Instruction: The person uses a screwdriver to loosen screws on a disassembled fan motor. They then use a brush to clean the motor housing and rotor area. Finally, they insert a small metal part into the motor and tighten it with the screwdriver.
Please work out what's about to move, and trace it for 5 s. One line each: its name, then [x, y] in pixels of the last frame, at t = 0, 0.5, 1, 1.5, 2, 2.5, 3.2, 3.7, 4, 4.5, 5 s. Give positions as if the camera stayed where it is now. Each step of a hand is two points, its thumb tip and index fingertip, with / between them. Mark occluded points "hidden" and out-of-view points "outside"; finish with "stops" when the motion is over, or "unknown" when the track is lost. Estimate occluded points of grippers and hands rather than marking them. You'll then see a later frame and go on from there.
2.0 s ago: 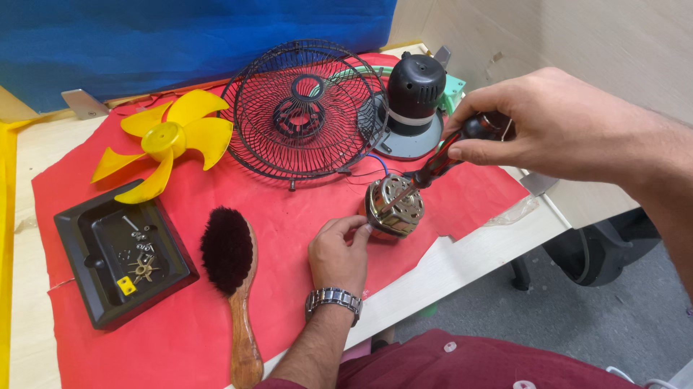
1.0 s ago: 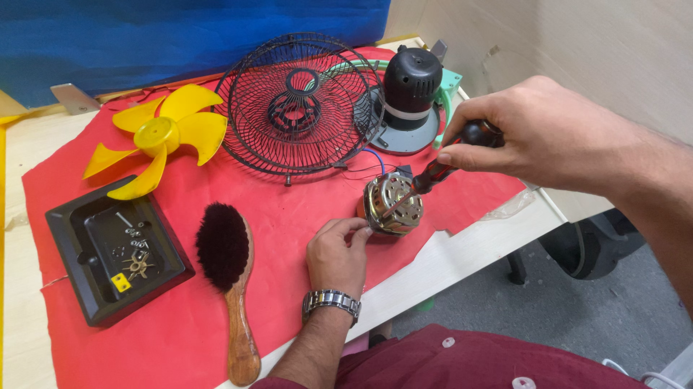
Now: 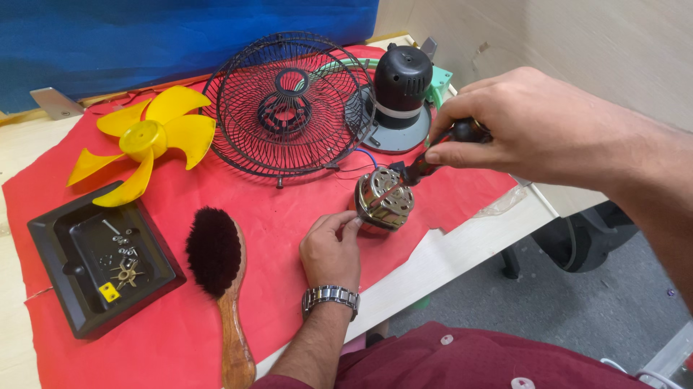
right hand: [425, 164]/[425, 141] [454, 163]/[429, 142] [448, 166]/[416, 137] [441, 159]/[419, 134] [434, 162]/[410, 145] [433, 161]/[407, 147] [429, 159]/[416, 144] [455, 159]/[432, 136] [448, 163]/[427, 137] [438, 166]/[426, 143] [443, 168]/[434, 149]

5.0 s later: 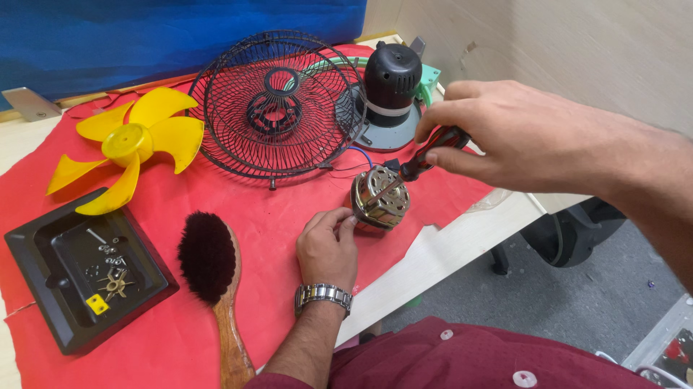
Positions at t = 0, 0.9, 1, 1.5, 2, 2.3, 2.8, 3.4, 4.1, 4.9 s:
black and red screwdriver: [418, 163] [414, 158] [414, 156] [445, 125] [447, 150] [443, 160] [432, 161] [432, 164] [429, 161] [416, 156]
round metal fan motor: [379, 199] [378, 198] [379, 198] [379, 198] [381, 207] [383, 214] [384, 218] stops
left hand: [350, 217]/[348, 212] [348, 215]/[346, 210] [348, 216]/[347, 211] [357, 222]/[354, 222] [373, 204]/[349, 192] [376, 215]/[352, 194] [344, 216]/[350, 208] [347, 214]/[349, 209] stops
right hand: [438, 164]/[428, 146] [433, 162]/[403, 142] [431, 158]/[406, 138] [481, 115]/[468, 98] [479, 140]/[474, 125] [468, 159]/[475, 141] [454, 155]/[457, 138] [455, 160]/[457, 139] [456, 160]/[452, 140] [440, 143]/[436, 122]

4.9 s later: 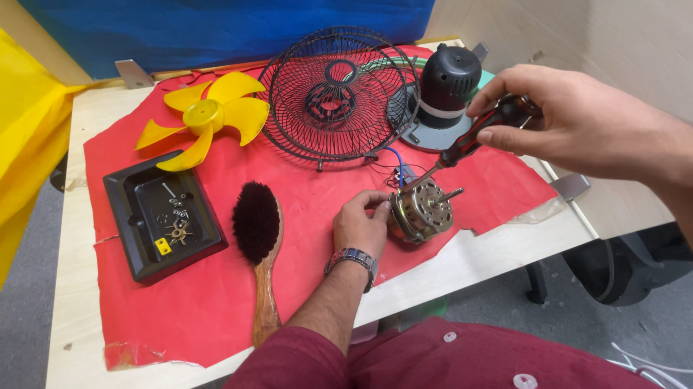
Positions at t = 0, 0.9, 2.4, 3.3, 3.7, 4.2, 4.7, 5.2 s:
black and red screwdriver: [460, 148] [460, 146] [470, 159] [468, 157] [467, 152] stops
right hand: [486, 138]/[486, 116] [493, 144]/[471, 115] [499, 160]/[496, 136] [489, 155]/[494, 134] [484, 154]/[484, 127] [489, 153]/[480, 119] [484, 147]/[485, 118] [501, 151]/[478, 127]

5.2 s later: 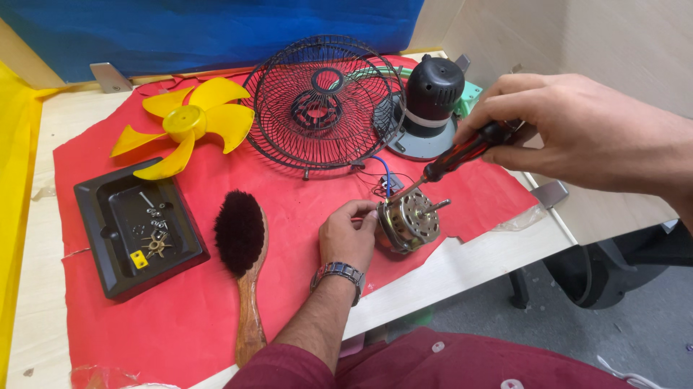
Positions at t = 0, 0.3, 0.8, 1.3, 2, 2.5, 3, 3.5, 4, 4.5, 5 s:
right hand: [482, 164]/[459, 142] [477, 169]/[458, 147] [457, 160]/[464, 140] [453, 154]/[464, 142] [477, 164]/[462, 135] [457, 159]/[460, 135] [453, 148]/[467, 138] [454, 141]/[466, 121] [478, 153]/[462, 129] [465, 157]/[463, 135] [450, 161]/[457, 139]

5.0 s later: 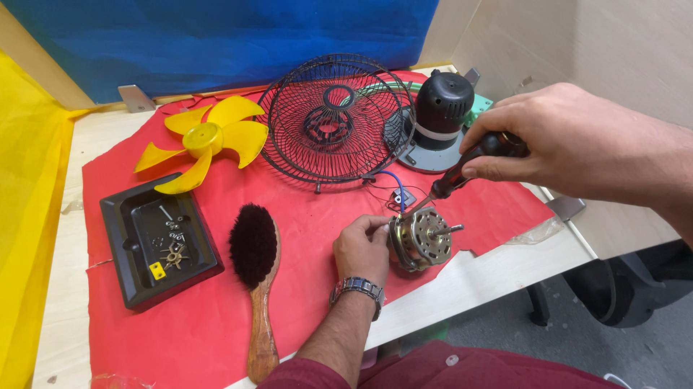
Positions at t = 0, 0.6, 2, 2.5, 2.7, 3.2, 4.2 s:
right hand: [467, 177]/[474, 154] [463, 158]/[491, 151] [468, 187]/[457, 157] [486, 182]/[471, 155] [483, 185]/[468, 157] [464, 187]/[467, 160] [469, 157]/[482, 148]

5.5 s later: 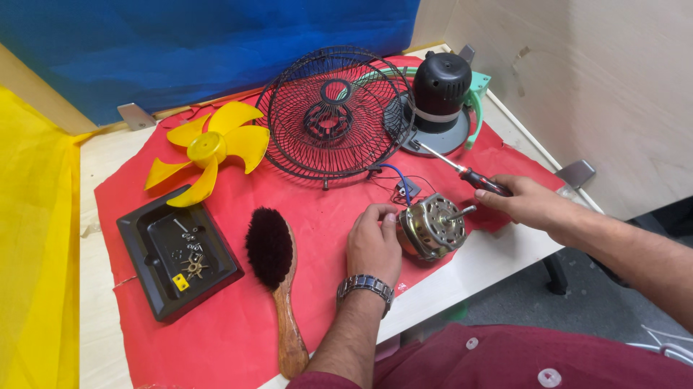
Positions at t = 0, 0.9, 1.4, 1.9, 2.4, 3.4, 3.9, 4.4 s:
black and red screwdriver: [468, 176] [451, 184] stops
left hand: [390, 212]/[390, 210] [432, 231]/[399, 211] [436, 237]/[401, 211] stops
right hand: [477, 193]/[480, 200] [468, 218]/[473, 199] stops

